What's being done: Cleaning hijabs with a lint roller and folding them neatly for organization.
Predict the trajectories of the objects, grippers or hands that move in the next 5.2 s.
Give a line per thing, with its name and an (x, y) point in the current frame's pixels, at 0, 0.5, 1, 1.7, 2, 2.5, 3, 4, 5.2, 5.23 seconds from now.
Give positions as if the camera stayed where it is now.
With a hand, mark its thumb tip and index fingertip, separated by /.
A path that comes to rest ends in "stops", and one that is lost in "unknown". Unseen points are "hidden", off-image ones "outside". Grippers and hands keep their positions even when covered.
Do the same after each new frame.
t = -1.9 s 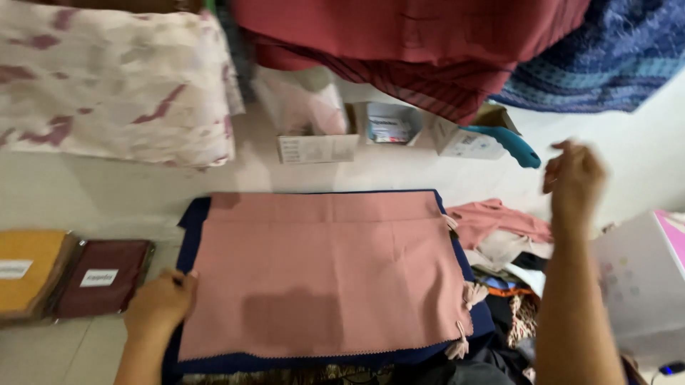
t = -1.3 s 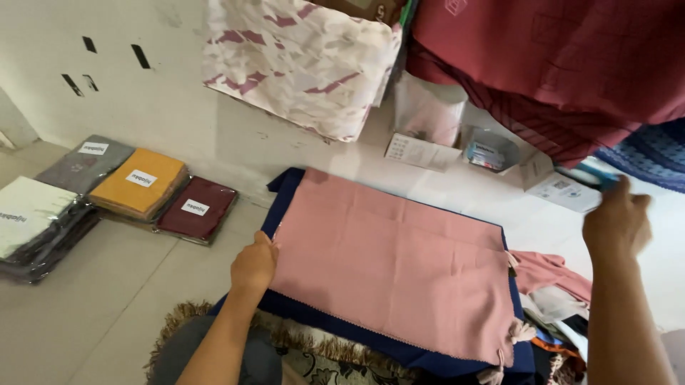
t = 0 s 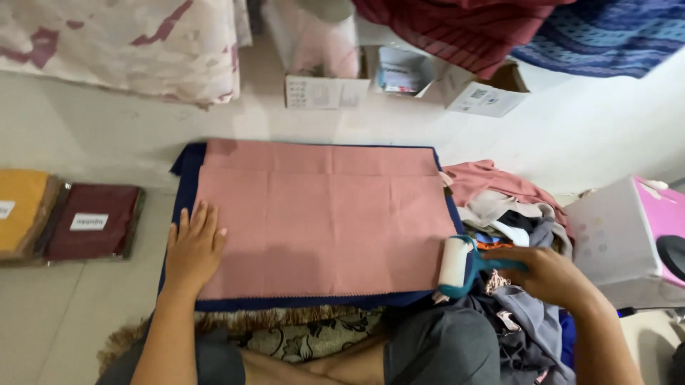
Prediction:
teal lint roller: (474, 265) (299, 201) (461, 213) (532, 73) (509, 87) stops
left hand: (223, 234)/(212, 209) (235, 213)/(225, 190) (238, 218)/(230, 193) (238, 217)/(229, 190) (234, 218)/(227, 193) (225, 233)/(223, 223) stops
right hand: (501, 275)/(484, 256) (337, 204)/(317, 191) (496, 222)/(475, 207) (548, 97)/(558, 79) (529, 134)/(552, 117) (475, 270)/(464, 232) (476, 276)/(481, 271) (458, 284)/(469, 280) (473, 282)/(473, 280) (473, 281)/(474, 278)

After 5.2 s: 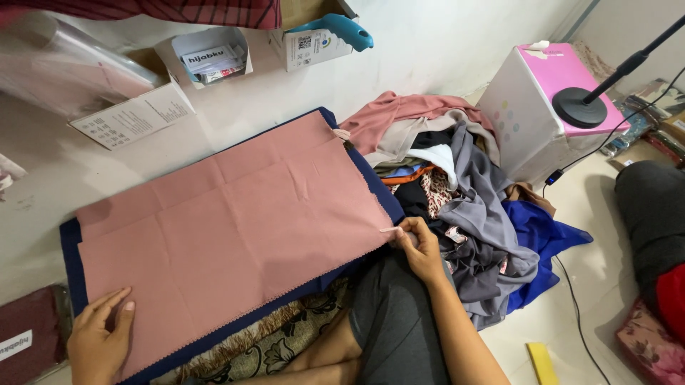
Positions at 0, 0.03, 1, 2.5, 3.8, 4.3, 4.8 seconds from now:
pink hijab with white flowers and tassels: (238, 237) (238, 238) (239, 237) (234, 229) (225, 218) (227, 213) (221, 220)
left hand: (130, 307)/(127, 296) (130, 307)/(128, 296) (131, 306)/(128, 295) (167, 360)/(164, 341) (72, 322)/(67, 317) (67, 318)/(66, 320) (41, 326)/(51, 326)
right hand: (399, 233)/(399, 230) (399, 233)/(399, 229) (399, 234)/(387, 226) (373, 180)/(370, 180) (359, 182)/(357, 183) stops

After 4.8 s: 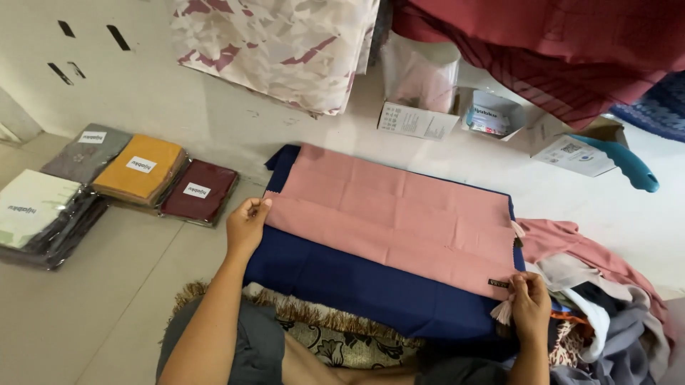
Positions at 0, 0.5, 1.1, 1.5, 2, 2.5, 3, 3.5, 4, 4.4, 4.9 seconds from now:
pink hijab with white flowers and tassels: (394, 222) (396, 218) (394, 256) (393, 247) (396, 247) (398, 273) (395, 243) (387, 235) stops
left hand: (268, 204)/(267, 208) (259, 214)/(254, 207) (261, 209)/(252, 203) (285, 223)/(277, 223) (262, 218)/(256, 218) (183, 245)/(185, 241) (297, 168)/(289, 167) (304, 162)/(297, 165) (301, 160)/(292, 164) stops
right hand: (519, 277)/(516, 279) (557, 304)/(554, 303) (559, 302)/(564, 292) (514, 280)/(518, 282) (539, 293)/(538, 286) (644, 365)/(639, 359) (533, 236)/(527, 239) (509, 211)/(510, 212) stops

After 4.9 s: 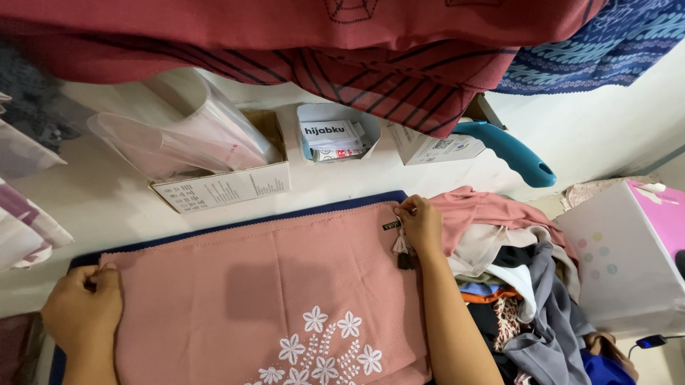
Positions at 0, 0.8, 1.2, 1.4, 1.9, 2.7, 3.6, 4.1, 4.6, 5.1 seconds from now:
pink hijab with white flowers and tassels: (273, 310) (290, 314) (288, 310) (286, 310) (289, 309) (275, 324) hidden outside hidden hidden
left hand: (105, 269)/(99, 282) (107, 279)/(106, 273) (99, 281)/(97, 282) (97, 285)/(96, 284) (97, 282)/(94, 281) outside unknown
right hand: (397, 212)/(401, 211) (401, 214)/(395, 198) (402, 210)/(401, 207) (400, 210)/(401, 206) (400, 212)/(400, 208) (448, 211)/(439, 209) unknown

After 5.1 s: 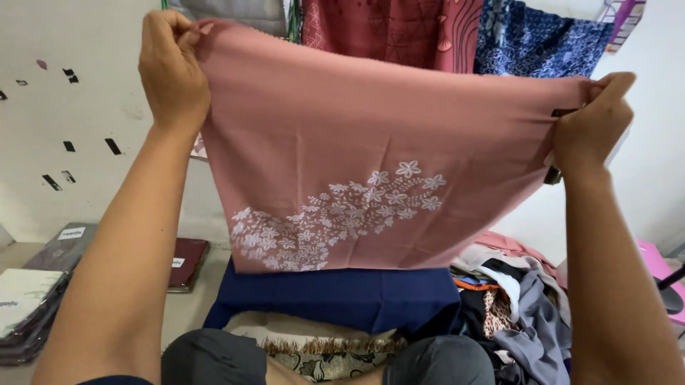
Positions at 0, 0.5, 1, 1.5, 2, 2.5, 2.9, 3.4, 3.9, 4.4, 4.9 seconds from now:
pink hijab with white flowers and tassels: (369, 166) (361, 226) (367, 157) (340, 284) (341, 336) (339, 365) (338, 360) (327, 356) (325, 354) (324, 349) (319, 345)
left hand: (192, 23)/(188, 30) (208, 60)/(206, 60) (194, 35)/(191, 36) (197, 300)/(198, 300) outside outside outside outside outside outside outside
right hand: (593, 92)/(598, 90) (558, 121)/(561, 112) (568, 82)/(576, 87) (518, 327)/(507, 322) outside outside outside outside outside outside outside

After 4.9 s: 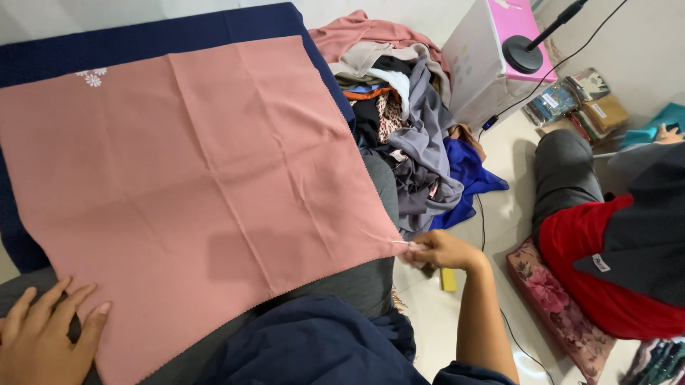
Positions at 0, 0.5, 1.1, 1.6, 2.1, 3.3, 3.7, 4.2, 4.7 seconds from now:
pink hijab with white flowers and tassels: (198, 190) (210, 197) (222, 199) (222, 199) (222, 199) (208, 194) (201, 190) (196, 183) (189, 185)
left hand: (101, 312)/(80, 295) (104, 317)/(82, 297) (81, 149)/(67, 136) (114, 162)/(77, 135) (105, 166)/(68, 135) (86, 179)/(51, 161) (283, 140)/(284, 114) (306, 136)/(307, 116) (307, 136)/(307, 115)
right hand: (411, 255)/(414, 261) (399, 236)/(398, 222) (274, 101)/(275, 82) (262, 72)/(261, 50) (259, 85)/(260, 57) (332, 123)/(338, 123) (333, 113)/(335, 112) (321, 118)/(319, 111) (332, 113)/(336, 107)

